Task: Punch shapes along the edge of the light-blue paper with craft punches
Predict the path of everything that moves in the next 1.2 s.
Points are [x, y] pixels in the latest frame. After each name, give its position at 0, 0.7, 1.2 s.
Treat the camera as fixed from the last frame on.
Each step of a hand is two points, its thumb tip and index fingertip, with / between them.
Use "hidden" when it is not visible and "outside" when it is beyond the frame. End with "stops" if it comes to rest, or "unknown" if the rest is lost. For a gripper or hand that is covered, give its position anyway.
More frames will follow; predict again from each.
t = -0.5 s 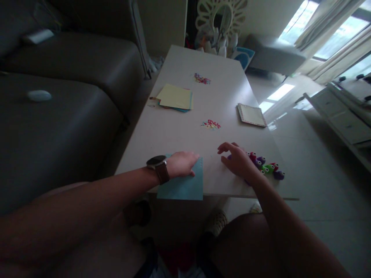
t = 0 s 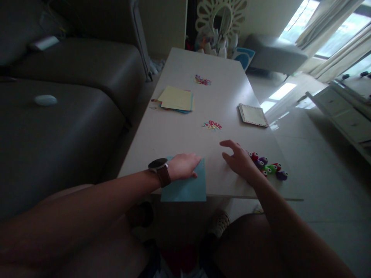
light-blue paper sheet: [184, 181] [185, 180] [183, 171]
left hand: [197, 176]/[196, 166] [196, 177]/[196, 167] [193, 167]/[189, 159]
right hand: [225, 154]/[219, 144] [218, 151]/[214, 143] [212, 160]/[208, 160]

